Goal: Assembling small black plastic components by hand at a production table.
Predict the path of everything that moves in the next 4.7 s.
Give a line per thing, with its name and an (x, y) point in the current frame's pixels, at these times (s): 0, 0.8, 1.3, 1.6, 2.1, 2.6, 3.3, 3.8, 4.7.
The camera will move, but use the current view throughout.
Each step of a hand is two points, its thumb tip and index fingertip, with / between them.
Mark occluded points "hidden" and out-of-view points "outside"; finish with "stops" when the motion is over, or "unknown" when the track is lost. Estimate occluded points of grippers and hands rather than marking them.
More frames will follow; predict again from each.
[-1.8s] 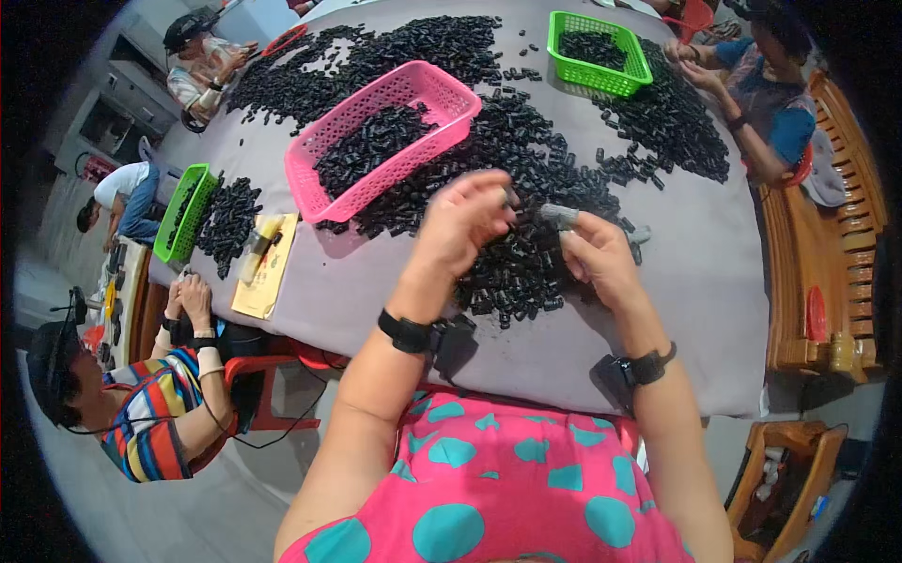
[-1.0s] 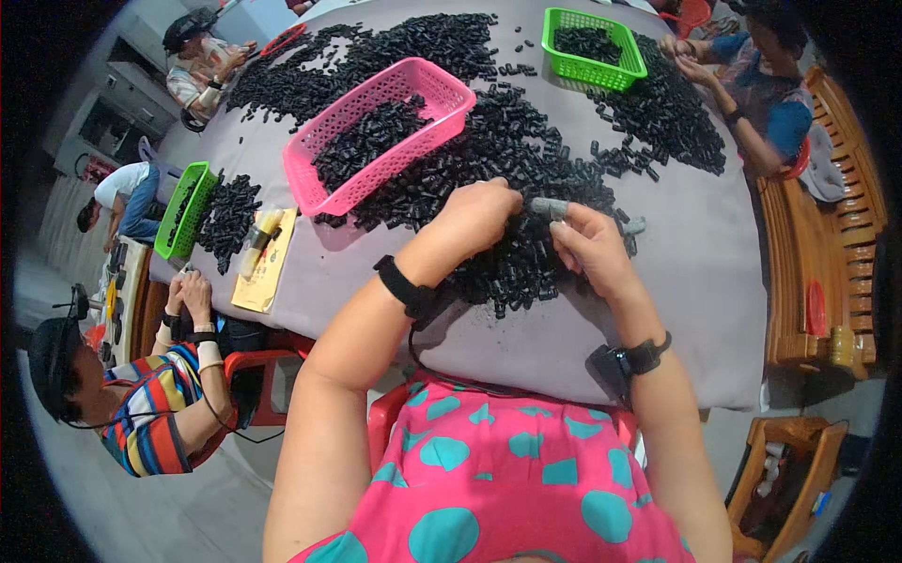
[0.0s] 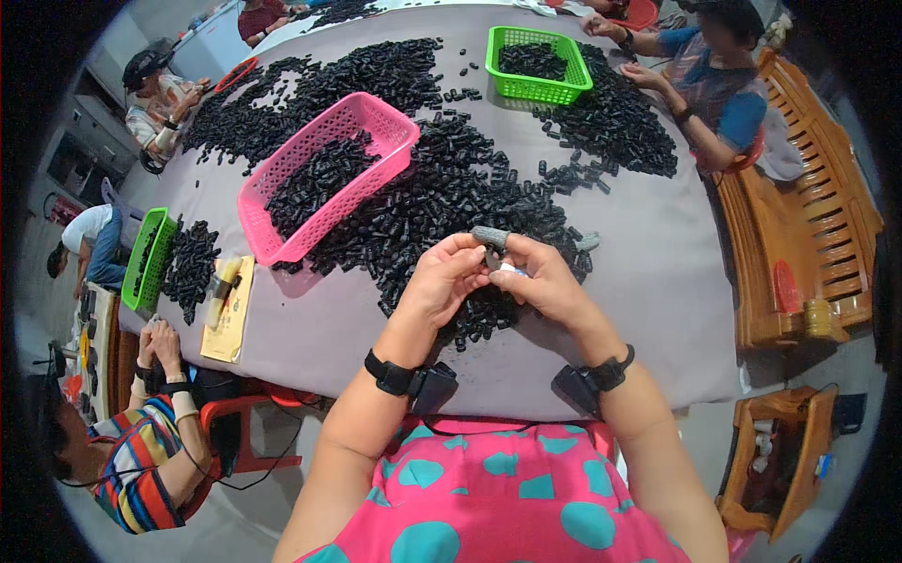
small trimming knife with white-wrapped handle: (507, 269) (507, 266) (518, 251) (513, 256) (506, 270) stops
right hand: (495, 276)/(483, 235) (498, 272)/(484, 245) (506, 256)/(496, 227) (503, 262)/(493, 232) (496, 277)/(483, 238) (497, 274)/(482, 245) (499, 275)/(483, 254) stops

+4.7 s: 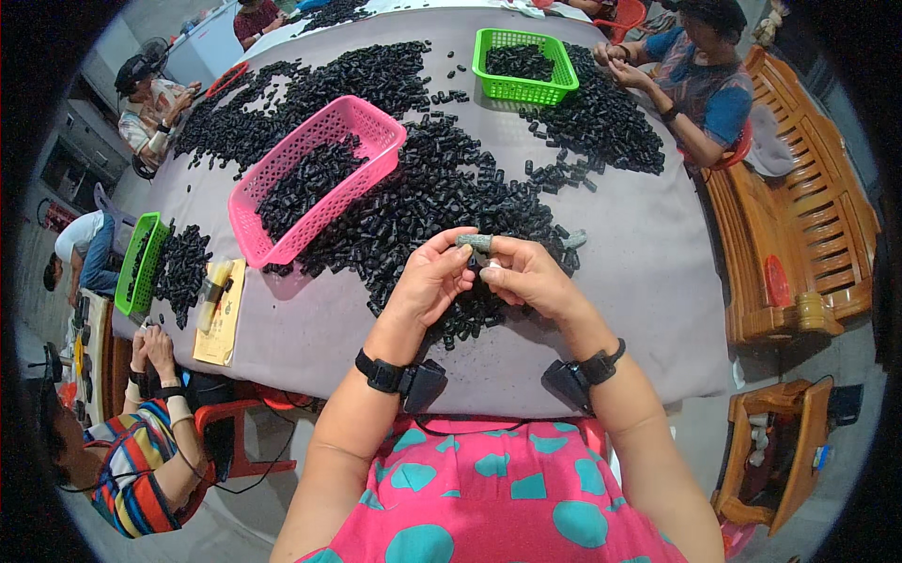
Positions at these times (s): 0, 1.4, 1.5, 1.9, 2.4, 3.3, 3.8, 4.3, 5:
left hand: (465, 247)/(473, 231) (465, 247)/(477, 227) (466, 246)/(476, 227) (467, 248)/(478, 228) (466, 246)/(479, 227) (587, 482)/(644, 467) outside outside outside
right hand: (485, 271)/(467, 252) (488, 275)/(469, 247) (488, 278)/(468, 249) (487, 270)/(470, 244) (488, 267)/(471, 249) (494, 257)/(477, 238) stops

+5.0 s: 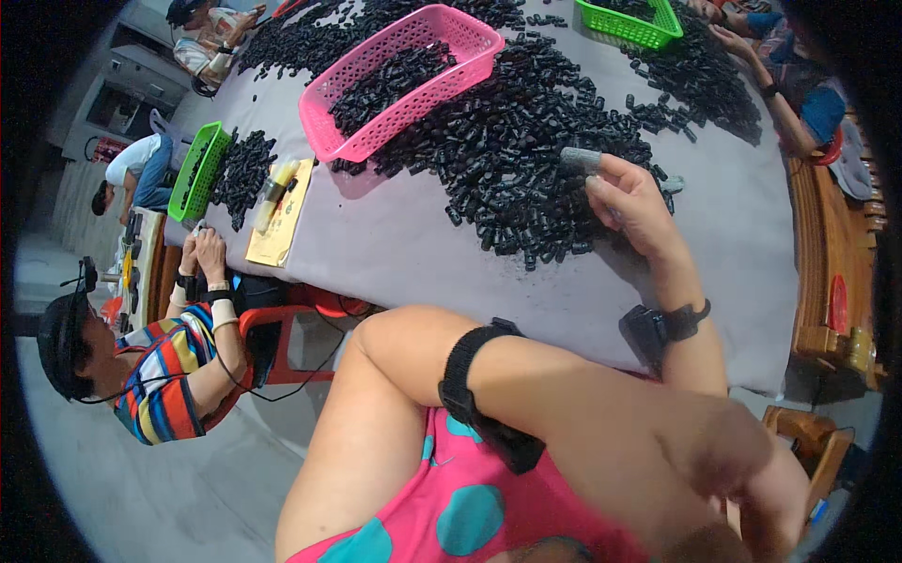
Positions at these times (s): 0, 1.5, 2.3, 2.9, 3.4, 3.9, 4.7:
small trimming knife with white-wrapped handle: (593, 180) (597, 175) (590, 196) (586, 195) (584, 194) (588, 186) (557, 147)
small black plastic component: hidden (554, 167) (577, 184) (561, 182) (562, 184) (549, 165) (523, 138)
left hand: outside (550, 166)/(561, 161) (567, 176)/(579, 182) (552, 175)/(565, 183) (551, 174)/(563, 180) (540, 168)/(549, 160) (509, 129)/(522, 123)
right hand: (589, 181)/(572, 160) (590, 174)/(577, 152) (581, 199)/(568, 159) (576, 201)/(559, 165) (576, 199)/(559, 164) (580, 193)/(568, 158) (546, 152)/(534, 117)

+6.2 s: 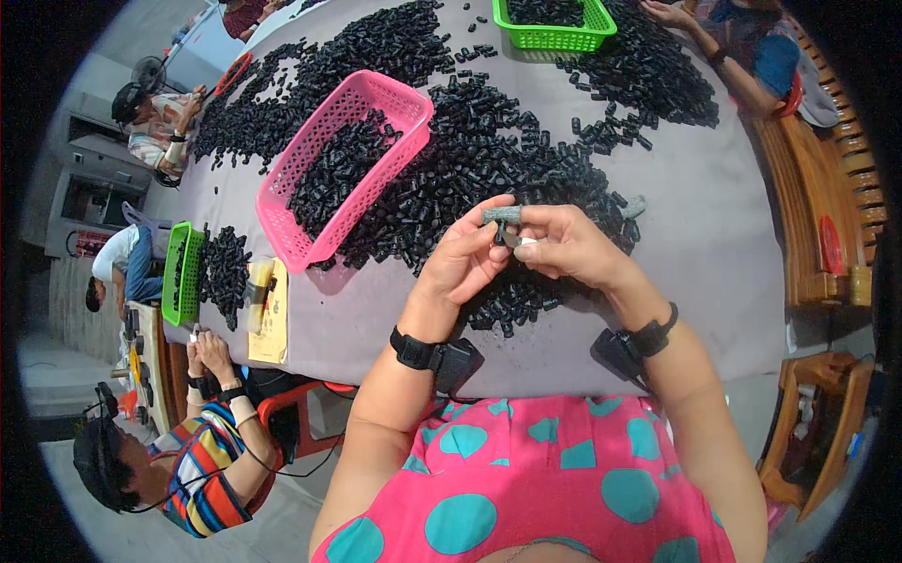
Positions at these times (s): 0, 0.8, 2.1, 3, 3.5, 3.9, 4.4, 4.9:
small trimming knife with white-wrapped handle: (526, 242) (532, 251) (529, 250) (531, 247) (548, 221) (553, 224) (552, 221) (549, 228)
small black plastic component: (500, 234) (503, 243) (502, 238) (506, 239) (386, 153) hidden hidden hidden
left hand: (489, 225)/(509, 197) (494, 234)/(520, 205) (492, 232)/(512, 194) (496, 232)/(514, 195) (390, 166)/(378, 145) (497, 208)/(494, 190) (503, 227)/(503, 213) (495, 213)/(508, 203)
right hand: (519, 247)/(497, 231) (528, 265)/(506, 249) (523, 258)/(498, 241) (527, 255)/(501, 242) (538, 228)/(515, 203) (546, 236)/(531, 213) (546, 233)/(534, 217) (542, 238)/(527, 208)

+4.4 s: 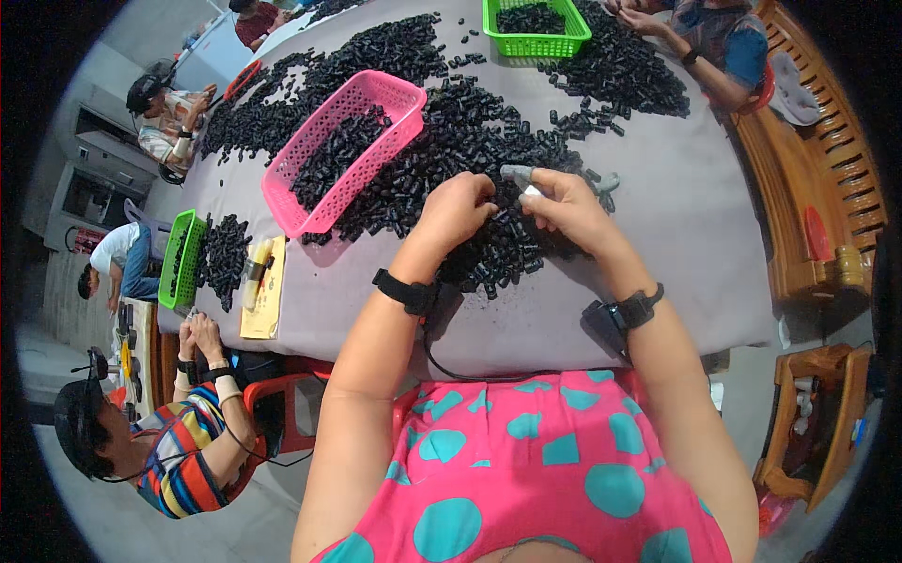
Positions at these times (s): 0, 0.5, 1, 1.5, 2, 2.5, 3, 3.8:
small trimming knife with white-wrapped handle: (530, 191) (527, 196) (512, 223) (516, 219) (516, 226) (515, 223) (515, 226) (529, 197)
small black plastic component: hidden (484, 195) (492, 214) (492, 219) (491, 221) (489, 221) (491, 223) (475, 204)
left hand: (488, 206)/(488, 194) (479, 186)/(491, 180) (479, 204)/(490, 190) (481, 209)/(495, 192) (480, 209)/(495, 189) (481, 209)/(495, 190) (481, 210)/(495, 190) (460, 198)/(476, 186)
right hand: (524, 200)/(514, 189) (521, 203)/(507, 180) (508, 227)/(490, 198) (509, 227)/(490, 206) (511, 232)/(490, 210) (511, 230)/(489, 215) (512, 232)/(490, 214) (524, 197)/(508, 179)

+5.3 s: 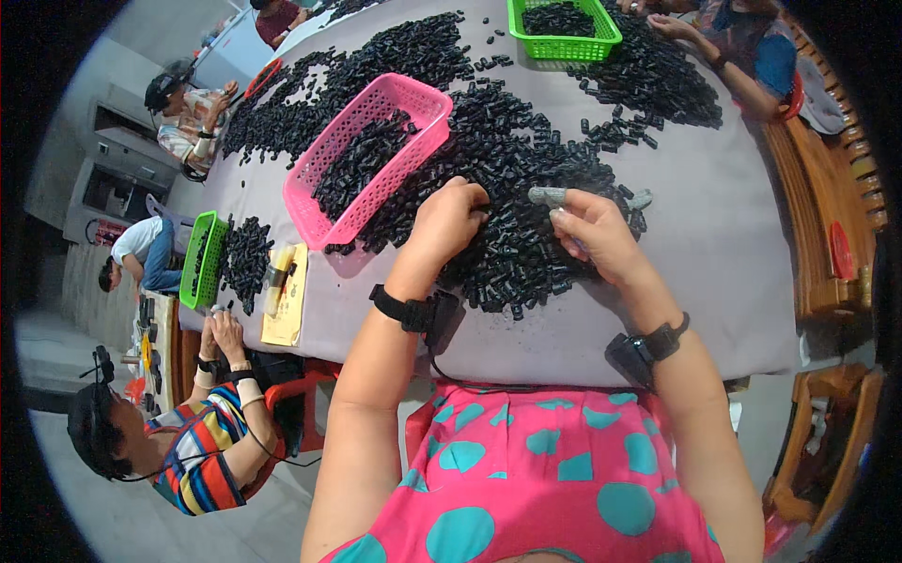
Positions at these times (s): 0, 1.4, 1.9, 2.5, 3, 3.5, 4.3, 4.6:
small trimming knife with white-wrapped handle: (560, 211) (551, 224) (552, 224) (546, 243) (545, 245) (548, 240) (563, 212) (558, 215)
left hand: (480, 215)/(484, 199) (528, 237)/(533, 218) (518, 228)/(529, 220) (511, 222)/(522, 213) (511, 221)/(523, 211) (515, 223)/(527, 211) (361, 146)/(353, 134) (477, 222)/(476, 203)
right hand: (556, 214)/(538, 196) (543, 227)/(536, 219) (544, 228)/(532, 213) (534, 251)/(520, 215) (535, 252)/(518, 223) (539, 247)/(519, 222) (556, 215)/(543, 198) (550, 219)/(538, 202)

